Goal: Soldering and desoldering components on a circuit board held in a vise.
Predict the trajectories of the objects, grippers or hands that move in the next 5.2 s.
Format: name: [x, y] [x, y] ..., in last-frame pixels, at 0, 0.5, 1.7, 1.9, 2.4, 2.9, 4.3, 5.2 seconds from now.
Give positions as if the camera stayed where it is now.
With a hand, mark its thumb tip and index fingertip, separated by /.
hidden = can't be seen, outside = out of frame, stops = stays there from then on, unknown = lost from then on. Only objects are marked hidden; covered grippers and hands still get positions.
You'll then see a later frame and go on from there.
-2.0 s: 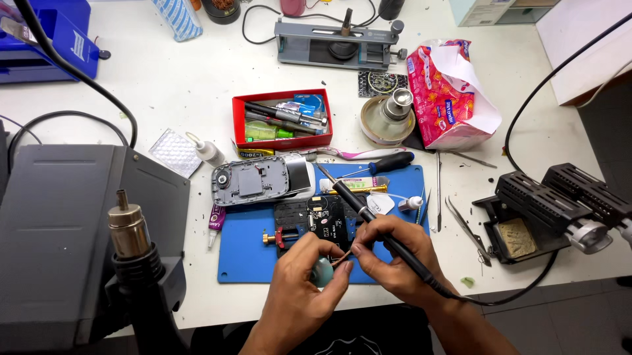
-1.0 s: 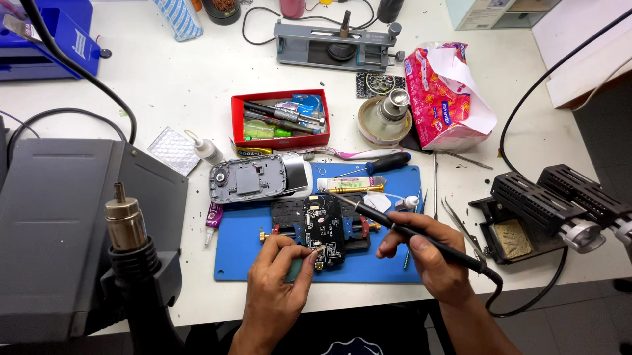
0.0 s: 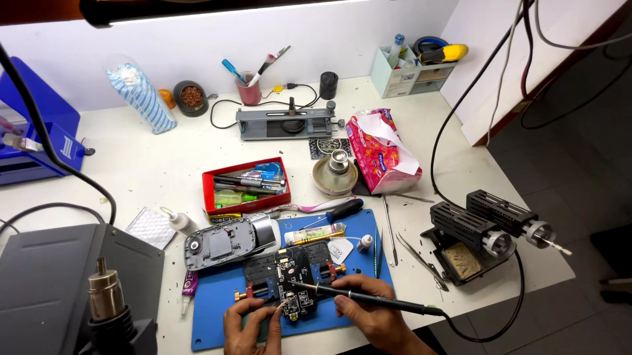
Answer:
black soldering iron: [368, 299] [377, 304] [383, 312] [378, 316] [371, 317] [367, 320] stops
right hand: [336, 300]/[332, 288] [346, 300]/[337, 290] [342, 308]/[338, 299] [333, 312]/[331, 305] [327, 312]/[326, 307] stops

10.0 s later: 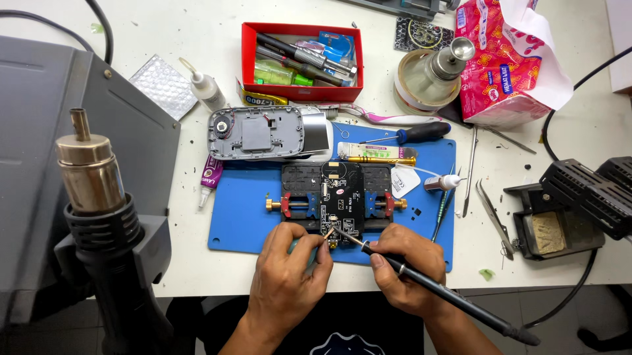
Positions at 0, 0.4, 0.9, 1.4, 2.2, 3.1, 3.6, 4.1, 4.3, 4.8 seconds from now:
left hand: [323, 243]/[319, 244] [323, 242]/[321, 240] [322, 243]/[321, 237] [323, 241]/[321, 238] [321, 240]/[317, 237] stops

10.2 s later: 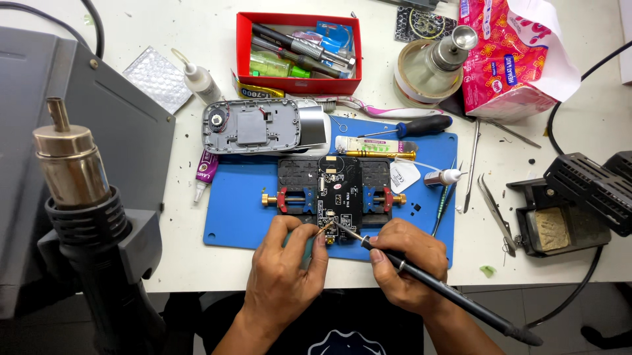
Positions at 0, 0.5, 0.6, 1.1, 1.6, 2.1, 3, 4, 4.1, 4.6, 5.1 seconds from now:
black soldering iron: [431, 281] [431, 281] [431, 284] [434, 287] [449, 272] [446, 269] [449, 274] [436, 284] [433, 284] [429, 284] [428, 292]
teal spool of copper desoldering wick: [301, 248] [302, 249] [302, 249] [301, 250] [287, 251] [290, 252] [296, 245] [298, 240] [299, 240] [300, 240] [308, 245]
left hand: [320, 236]/[317, 231] [319, 237]/[316, 232] [319, 237]/[316, 232] [320, 236]/[318, 233] [305, 235]/[301, 229] [307, 238]/[301, 233] [318, 237]/[311, 228] [320, 235]/[314, 231] [321, 234]/[315, 230] [323, 236]/[314, 233] [323, 239]/[318, 222]
right hand: [374, 250]/[370, 247] [372, 250]/[370, 248] [372, 252]/[369, 249] [381, 254]/[378, 248] [401, 247]/[400, 237] [403, 242]/[400, 235] [404, 247]/[402, 237] [380, 257]/[379, 248] [378, 257]/[377, 249] [372, 256]/[371, 249] [368, 257]/[366, 251]

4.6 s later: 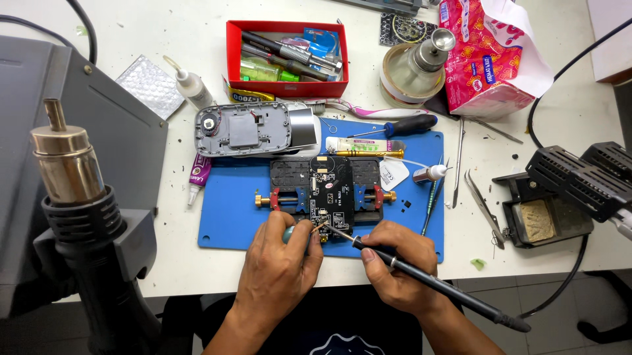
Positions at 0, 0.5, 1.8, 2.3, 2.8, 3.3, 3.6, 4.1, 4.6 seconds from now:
teal spool of copper desoldering wick: [294, 239] [303, 243] [299, 250] [300, 250] [305, 248] [306, 248] [306, 248] stops

